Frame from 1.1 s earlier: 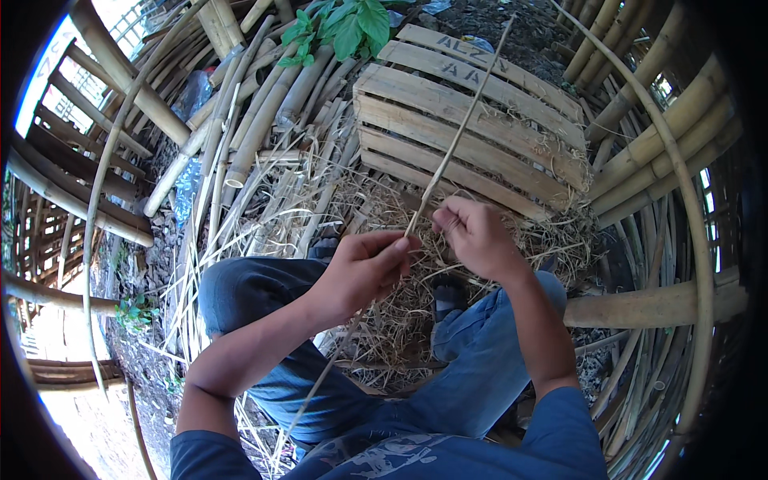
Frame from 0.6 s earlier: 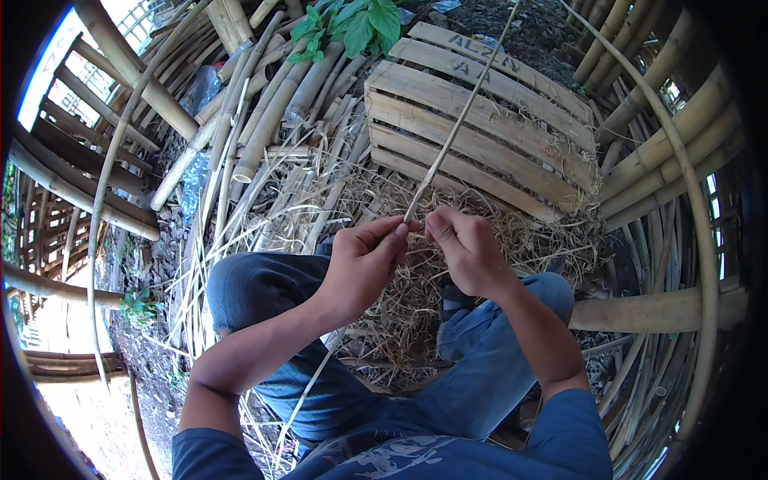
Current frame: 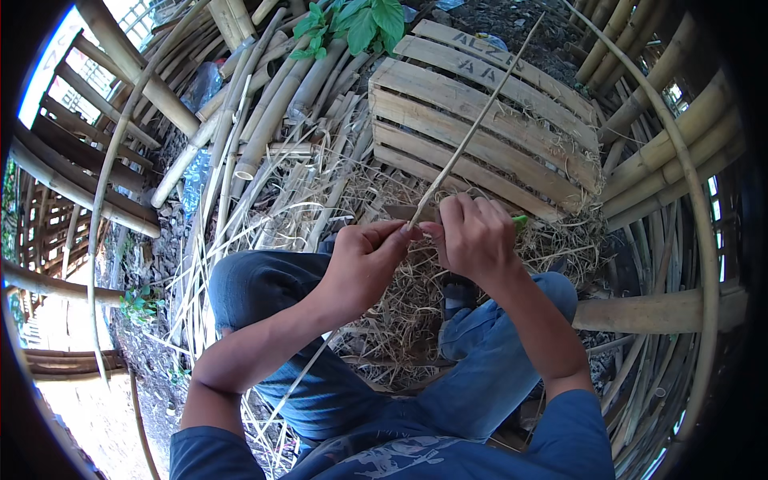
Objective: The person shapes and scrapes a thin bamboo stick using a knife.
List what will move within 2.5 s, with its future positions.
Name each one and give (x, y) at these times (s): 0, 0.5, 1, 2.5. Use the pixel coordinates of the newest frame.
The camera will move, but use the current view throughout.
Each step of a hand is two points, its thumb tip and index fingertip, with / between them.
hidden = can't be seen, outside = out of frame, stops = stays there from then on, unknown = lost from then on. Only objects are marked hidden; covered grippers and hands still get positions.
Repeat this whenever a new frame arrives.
thin bamboo stick: (418, 214) (416, 208) (415, 213) (403, 219)
knife with green handle: (437, 214) (440, 194) (445, 202) (464, 205)
left hand: (408, 229)/(418, 237) (411, 223)/(421, 229) (407, 230)/(415, 238) (395, 240)/(406, 247)
right hand: (425, 219)/(453, 217) (437, 200)/(463, 204) (435, 205)/(462, 202) (448, 193)/(462, 204)

